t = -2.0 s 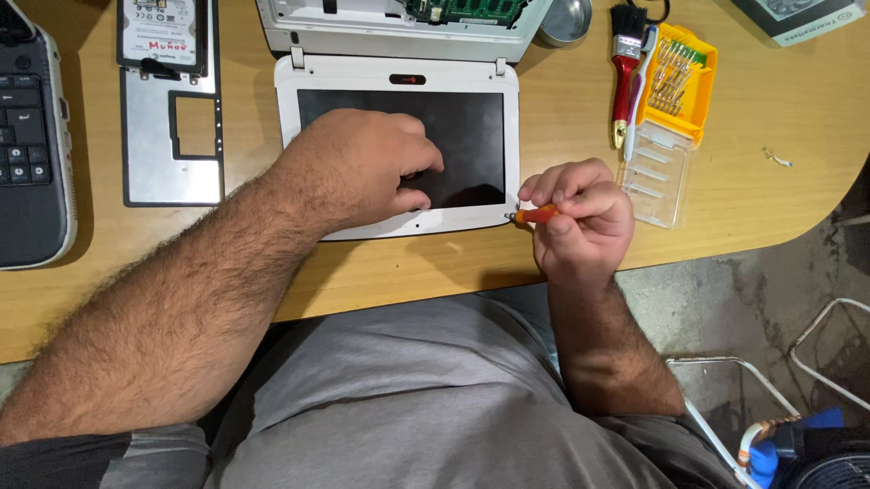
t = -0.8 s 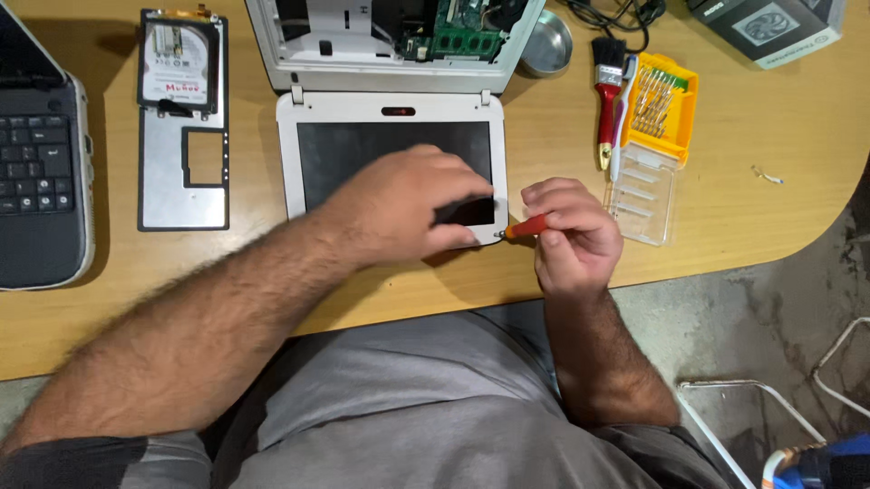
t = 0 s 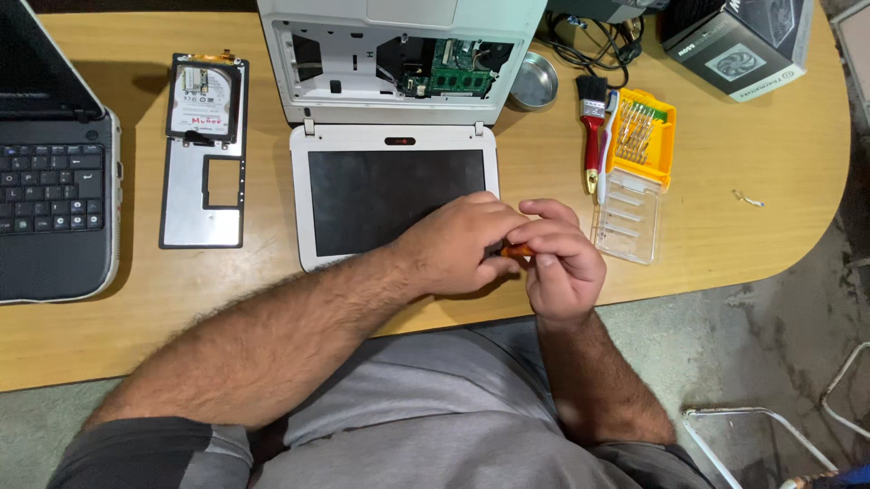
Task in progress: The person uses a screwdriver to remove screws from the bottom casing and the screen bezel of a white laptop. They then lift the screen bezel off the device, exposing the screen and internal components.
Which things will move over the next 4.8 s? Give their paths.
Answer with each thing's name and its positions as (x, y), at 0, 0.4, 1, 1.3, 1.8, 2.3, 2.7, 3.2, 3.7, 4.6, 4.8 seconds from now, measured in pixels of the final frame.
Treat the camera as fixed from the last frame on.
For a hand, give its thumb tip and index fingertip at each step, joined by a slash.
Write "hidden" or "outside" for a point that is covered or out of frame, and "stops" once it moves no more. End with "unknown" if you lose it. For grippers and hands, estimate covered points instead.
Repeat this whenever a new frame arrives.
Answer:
red and orange screwdriver: (514, 251) (518, 252) (517, 244) (516, 245) (516, 238) (510, 223) (516, 243) (525, 250) (523, 250) stops
left hand: (523, 272)/(517, 242) (524, 268)/(514, 243) (519, 262)/(529, 223) (514, 252)/(523, 226) (513, 252)/(524, 226) (511, 242)/(517, 218) (512, 258)/(521, 236) (463, 216)/(466, 204) (461, 222)/(469, 213) (459, 236)/(470, 224) (462, 242)/(470, 227)
right hand: (540, 250)/(528, 243) (515, 255)/(524, 241) (524, 247)/(528, 246) (524, 261)/(527, 239) (535, 243)/(531, 232) (534, 241)/(537, 227) (512, 264)/(546, 222) (521, 255)/(553, 240) (519, 253)/(551, 243) (514, 260)/(537, 253) (539, 267)/(540, 246)

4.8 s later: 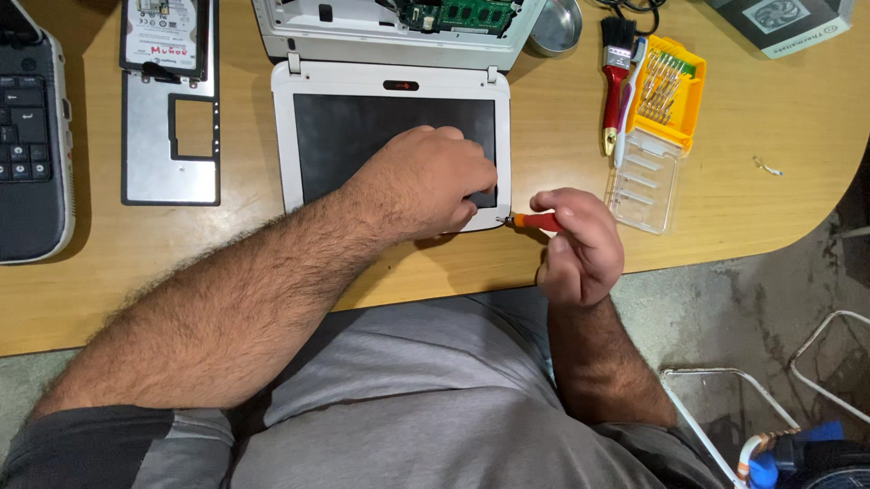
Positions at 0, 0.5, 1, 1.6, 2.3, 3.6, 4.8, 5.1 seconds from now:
red and orange screwdriver: (534, 221) (533, 226) (534, 220) (539, 224) (559, 225) (685, 157) (587, 157) (312, 218)
left hand: (469, 206)/(479, 190) (475, 218)/(479, 204) (476, 220)/(472, 211) (475, 221)/(470, 212) (495, 216)/(486, 214) (504, 200)/(497, 198) (271, 126)/(293, 115) (285, 146)/(287, 124)
right hand: (559, 238)/(561, 215) (526, 228)/(555, 213) (543, 218)/(561, 201) (537, 219)/(561, 202) (569, 231)/(604, 220) (660, 151)/(663, 140) (602, 164)/(607, 135) (299, 226)/(302, 213)

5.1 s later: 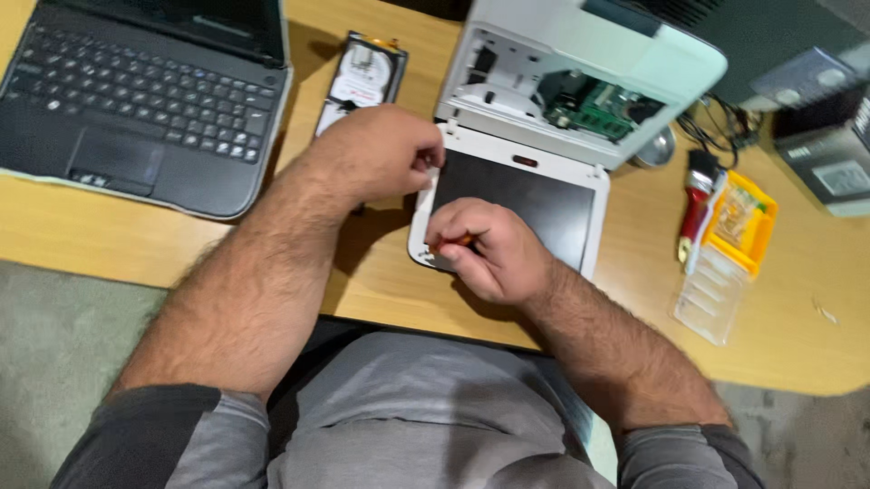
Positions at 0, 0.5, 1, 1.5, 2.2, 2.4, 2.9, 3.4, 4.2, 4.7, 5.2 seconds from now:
red and orange screwdriver: (454, 243) (434, 246) (426, 251) (436, 252) hidden hidden hidden hidden hidden hidden (438, 241)
left hand: (425, 183)/(431, 167) (426, 183)/(433, 171) (425, 184)/(432, 171) (430, 180)/(435, 171) (431, 261)/(436, 256) (431, 273)/(435, 243) (425, 267)/(435, 255) (420, 273)/(432, 258) (419, 279)/(439, 253) (424, 271)/(439, 254) (421, 267)/(433, 249)
right hand: (442, 247)/(447, 237) (439, 250)/(442, 242) (436, 258)/(433, 250) (436, 270)/(450, 247) (457, 246)/(429, 241) (449, 256)/(424, 241) (450, 256)/(420, 248) (442, 261)/(423, 248) (437, 269)/(426, 237) (435, 267)/(426, 237) (438, 263)/(428, 227)

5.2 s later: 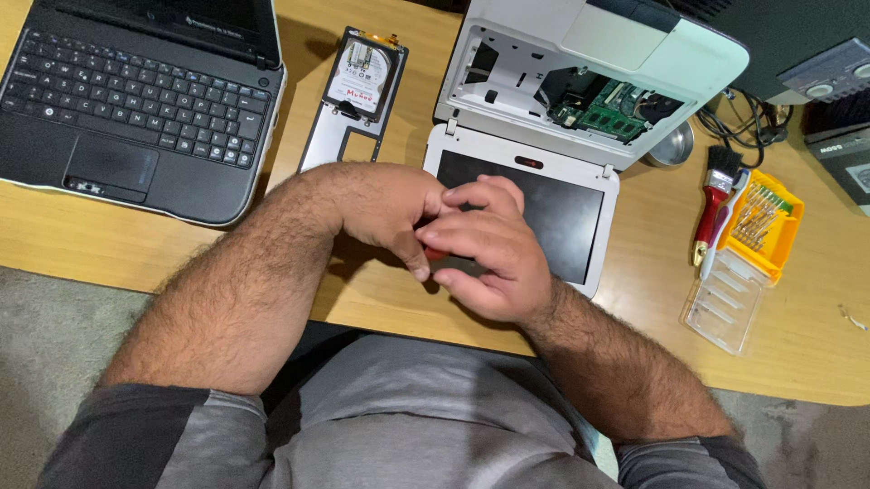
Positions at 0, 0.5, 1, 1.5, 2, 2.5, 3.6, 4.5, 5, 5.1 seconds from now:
red and orange screwdriver: (434, 253) (439, 249) (431, 253) (431, 251) (426, 255) (425, 259) (422, 260) (456, 264) (477, 267) (472, 265)
left hand: (418, 276)/(431, 257) (407, 240)/(431, 227) (404, 237)/(423, 234) (403, 238)/(425, 236) (407, 245)/(425, 240) (407, 258)/(425, 250) (408, 255)/(419, 249) (403, 259)/(393, 255) (412, 269)/(409, 243) (413, 268)/(407, 239)
right hand: (434, 275)/(423, 238) (445, 255)/(440, 234) (432, 256)/(427, 236) (438, 256)/(434, 239) (432, 261)/(427, 247) (431, 265)/(422, 249) (433, 271)/(417, 255) (452, 282)/(424, 263) (465, 270)/(455, 251) (472, 271)/(456, 249)

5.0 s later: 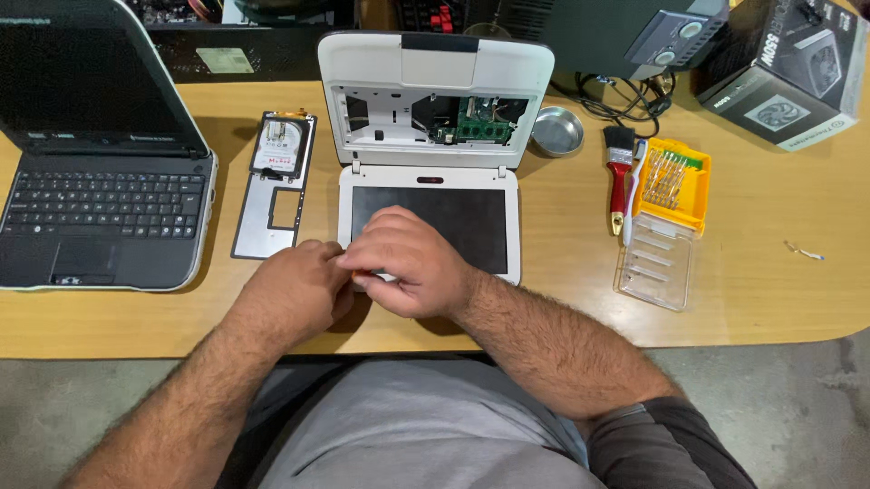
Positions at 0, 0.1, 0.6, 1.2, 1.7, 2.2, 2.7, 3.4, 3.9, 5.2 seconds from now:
red and orange screwdriver: (362, 273) (359, 273) (347, 272) (336, 282) (334, 281) (337, 282) (338, 285) (339, 288) (339, 275) hidden
left hand: (348, 296)/(344, 274) (348, 295)/(341, 272) (345, 295)/(341, 280) (346, 292)/(341, 281) (344, 290)/(349, 270) (352, 289)/(351, 279) (351, 293)/(349, 276) (353, 293)/(339, 276) (322, 269)/(331, 258) (368, 264)/(364, 254)
right hand: (353, 278)/(337, 263) (356, 277)/(337, 261) (344, 277)/(327, 262) (342, 280)/(319, 273) (340, 284)/(314, 272) (340, 283)/(316, 275) (340, 282)/(318, 275) (332, 303)/(315, 280) (347, 270)/(320, 261) (377, 262)/(369, 251)

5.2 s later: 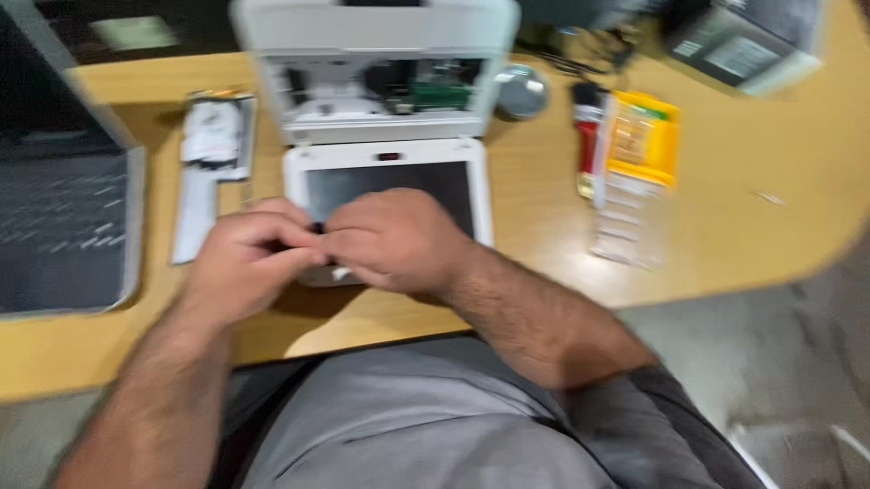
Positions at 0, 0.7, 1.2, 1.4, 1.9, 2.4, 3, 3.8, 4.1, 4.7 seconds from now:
red and orange screwdriver: hidden (661, 190) (554, 211) (509, 220) (518, 226) stops
white screen bezel: (390, 213) (390, 213) (390, 213) (390, 213) (390, 213) (379, 210) (380, 210) (400, 223) (652, 246) (834, 214)
left hand: (325, 257)/(320, 246) (353, 211)/(349, 205) (356, 261)/(357, 237) (372, 292)/(365, 267) (379, 285)/(382, 271) (388, 285)/(381, 260) (391, 280)/(384, 254) (358, 302)/(363, 275) (373, 300)/(339, 242) (381, 244)/(383, 234)
right hand: (332, 256)/(323, 245) (638, 187)/(637, 189) (576, 228)/(574, 235) (508, 253)/(509, 270) (463, 278)/(453, 250) (434, 278)/(429, 252) (477, 263)/(473, 246) (509, 292)/(504, 263) (836, 311)/(825, 270) outside

